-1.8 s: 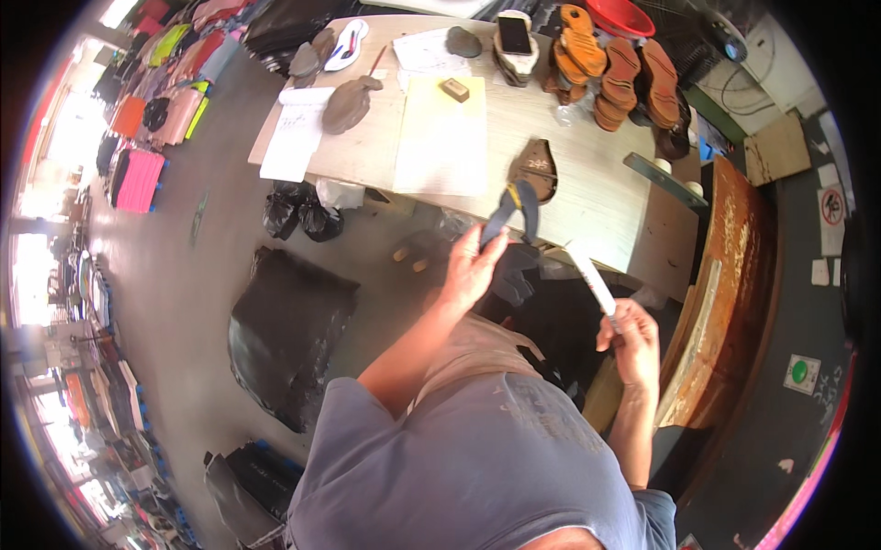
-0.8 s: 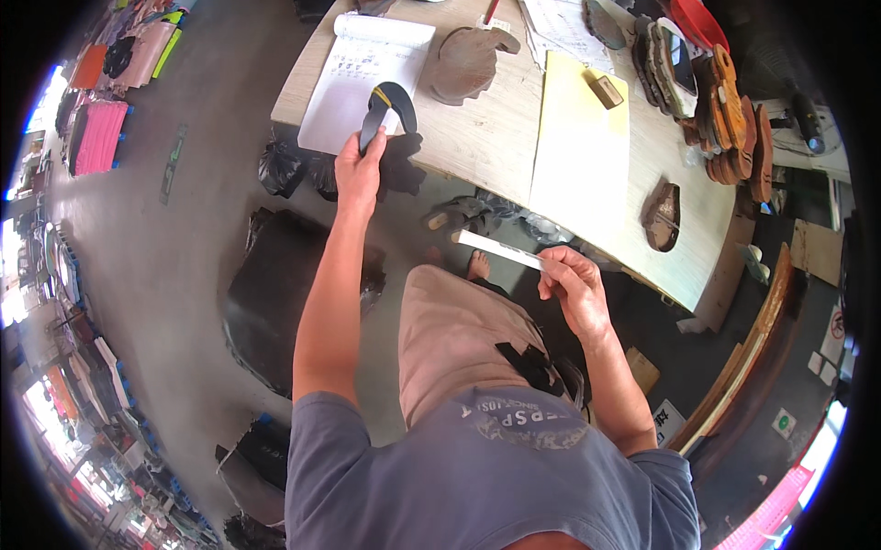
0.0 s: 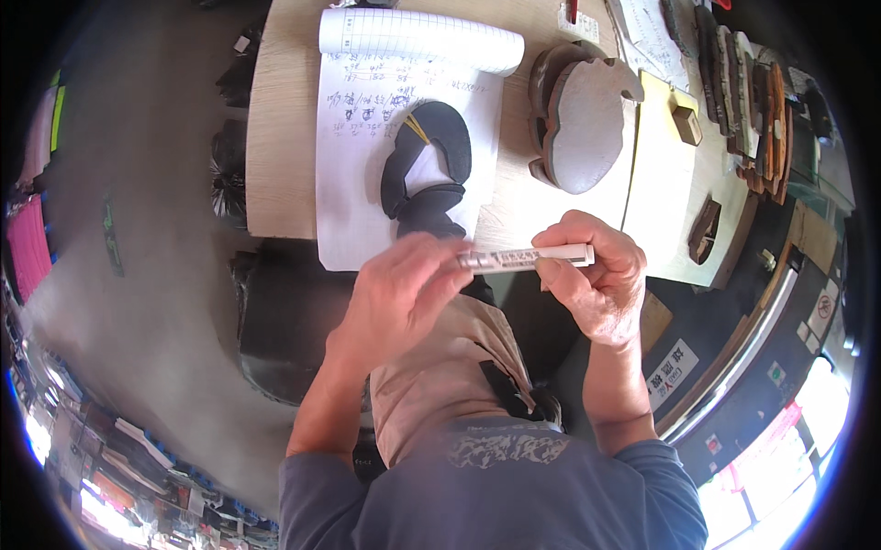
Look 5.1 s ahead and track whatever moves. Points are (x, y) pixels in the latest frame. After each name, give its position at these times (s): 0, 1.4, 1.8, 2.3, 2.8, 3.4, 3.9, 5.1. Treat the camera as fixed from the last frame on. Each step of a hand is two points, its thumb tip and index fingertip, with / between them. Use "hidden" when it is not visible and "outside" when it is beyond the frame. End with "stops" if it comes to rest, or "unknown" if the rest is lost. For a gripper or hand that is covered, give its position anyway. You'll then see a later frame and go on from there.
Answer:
white marker pen: (520, 258) (608, 222) (523, 179) (518, 178) (494, 172) (488, 171) (495, 180) (495, 167)
small white marker cap: (452, 261) (380, 293) (404, 219) (394, 215) (390, 226) stops
left hand: (463, 278)/(463, 244) (410, 310)/(382, 293) (417, 204)/(390, 205) (407, 193)/(392, 196) (403, 198)/(387, 202) unknown
right hand: (541, 262)/(538, 244) (632, 185)/(609, 218) (529, 185)/(519, 160) (474, 166)/(498, 151) (450, 167)/(475, 148) (448, 161)/(464, 142) (452, 173)/(465, 151) (446, 158)/(462, 140)

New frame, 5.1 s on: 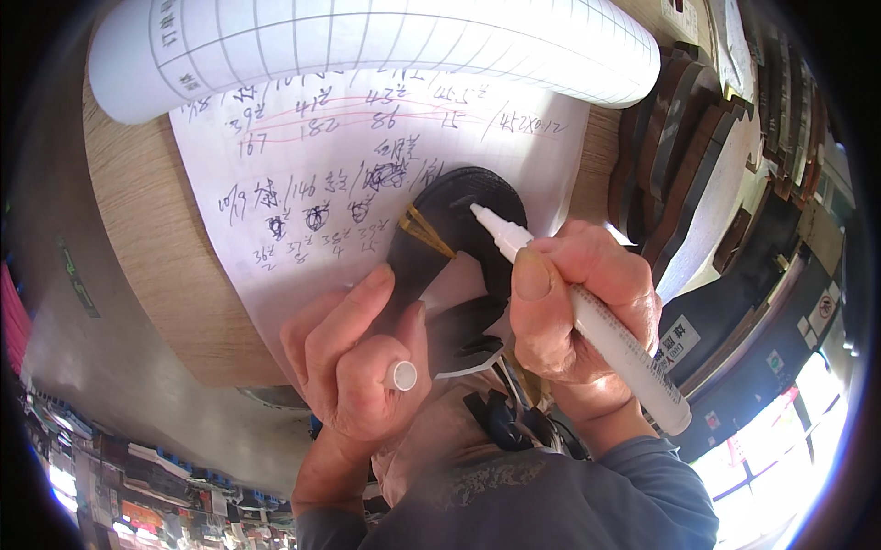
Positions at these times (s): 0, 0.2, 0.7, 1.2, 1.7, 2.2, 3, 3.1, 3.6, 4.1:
white marker pen: (581, 313) (571, 323) (567, 331) (602, 305) (588, 325) (590, 319) (549, 314) (549, 313) (560, 320) (564, 320)
right hand: (481, 261)/(524, 252) (472, 276)/(504, 271) (474, 288)/(503, 275) (516, 261)/(571, 240) (492, 284)/(525, 272) (498, 301)/(549, 272) (463, 284)/(500, 266) (466, 276)/(503, 260) (475, 287)/(509, 266) (481, 288)/(514, 267)

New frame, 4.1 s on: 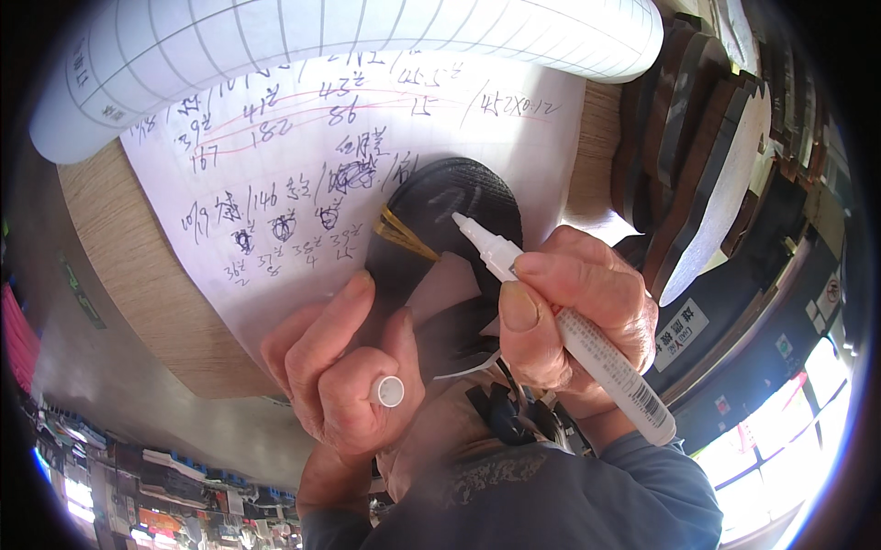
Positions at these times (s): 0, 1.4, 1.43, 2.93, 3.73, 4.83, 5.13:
bundle of black cut pieces with yellow band: (440, 253) (437, 252) (437, 252) (422, 279) (422, 279) (421, 279) (401, 231)
white marker pen: (566, 323) (576, 319) (575, 322) (609, 428) (687, 501) (669, 390) (670, 410)
small white marker cap: (388, 392) (384, 394) (384, 394) (343, 429) (529, 452) (595, 428) (617, 437)
left hand: (392, 304)/(380, 358) (393, 304)/(382, 358) (393, 304)/(381, 358) (410, 367)/(360, 398) (527, 431)/(566, 451) (407, 342)/(363, 314) (377, 257)/(332, 246)
right hand: (474, 288)/(508, 268) (480, 280)/(515, 267) (480, 284)/(513, 271) (539, 444)/(565, 402) (644, 502)/(647, 484) (646, 371)/(621, 386) (652, 391)/(631, 401)

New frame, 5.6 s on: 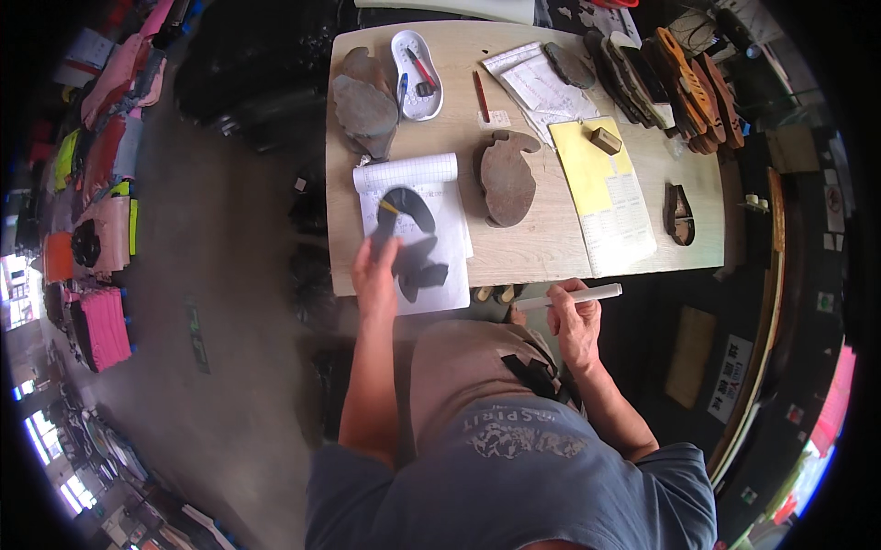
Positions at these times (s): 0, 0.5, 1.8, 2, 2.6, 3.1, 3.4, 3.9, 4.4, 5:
bundle of black cut pieces with yellow band: (406, 239) (368, 116) (341, 117) stops
white marker pen: (570, 296) (568, 305) (428, 193) stops
small white marker cap: (526, 304) (527, 310) (412, 190) (412, 192) (403, 196) (403, 196) (403, 196) hidden hidden hidden
left hand: (390, 236)/(386, 226) (351, 106)/(346, 104) (378, 272)/(372, 265) (376, 272)/(372, 266) (372, 282)/(367, 271) (435, 301)/(436, 285) (460, 302)/(464, 288) (470, 294)/(474, 285) (557, 327)/(559, 315) (651, 402)/(653, 396)
right hand: (553, 286)/(549, 300) (552, 295)/(550, 310) (453, 210)/(455, 204) (455, 206)/(456, 196) (453, 239)/(450, 217) (460, 293)/(457, 278) (498, 285)/(497, 274) (514, 313)/(515, 300) (587, 357)/(592, 338) (690, 435)/(693, 433)

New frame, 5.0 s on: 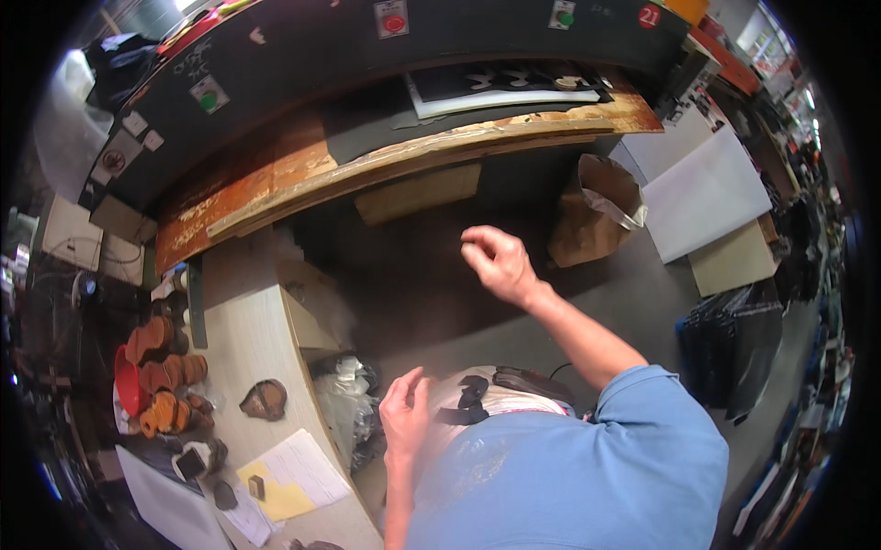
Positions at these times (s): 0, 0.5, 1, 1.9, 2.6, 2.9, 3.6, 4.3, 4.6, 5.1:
brown metal cutting die: (569, 82) (569, 82) (569, 82) (553, 49) (335, 385) (333, 417) (305, 401) (239, 495) (228, 498) (226, 480)
worn wooden sliding press table: (399, 154) (426, 148) (479, 141) (378, 152) (261, 207) stops
left hand: (422, 382)/(418, 370) (404, 289)/(401, 277) (430, 148)/(428, 150) (460, 142)/(457, 149) (398, 416)/(399, 414) (413, 424)/(413, 423) (353, 463)/(348, 464) (366, 520)/(363, 517) (356, 533)/(355, 528) (361, 547)/(358, 544)
right hand: (466, 249)/(464, 237) (488, 134)/(490, 132) (502, 141)/(504, 130) (555, 59)/(557, 47) (363, 389)/(326, 372) (358, 419)/(324, 406) (303, 410)/(302, 394) (249, 505)/(230, 482) (241, 502)/(220, 489) (238, 485)/(215, 476)

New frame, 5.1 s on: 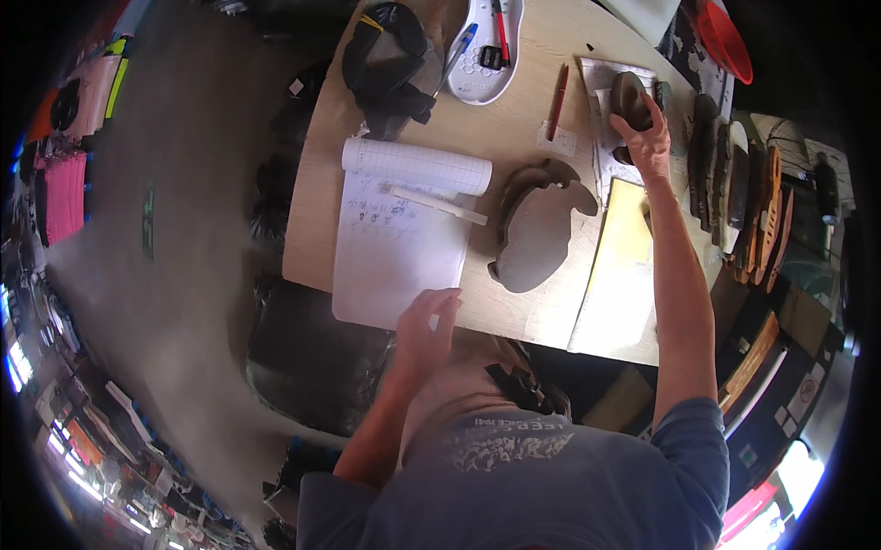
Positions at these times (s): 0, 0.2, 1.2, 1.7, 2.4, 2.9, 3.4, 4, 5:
brown metal cutting die: (629, 110) (621, 112) (639, 135) stops
metal cutting die with white foam insert: (541, 234) (541, 234) (547, 232) (653, 378) (692, 452) (697, 474) (677, 480) (680, 475) (665, 474)
left hand: (451, 302)/(454, 293) (448, 299)/(452, 286) (466, 260)/(460, 227) (606, 413)/(703, 331) (647, 449)/(750, 447) (712, 527)/(759, 450) (712, 533)/(723, 451) (721, 515)/(725, 445) (712, 520)/(711, 446)
right hand: (612, 118)/(639, 94) (606, 118)/(636, 96) (509, 277)/(572, 218) (674, 387)/(645, 361) (734, 454)/(722, 436) (735, 447)/(730, 450) (730, 439)/(719, 448) (731, 432)/(717, 451) (712, 426)/(706, 448)

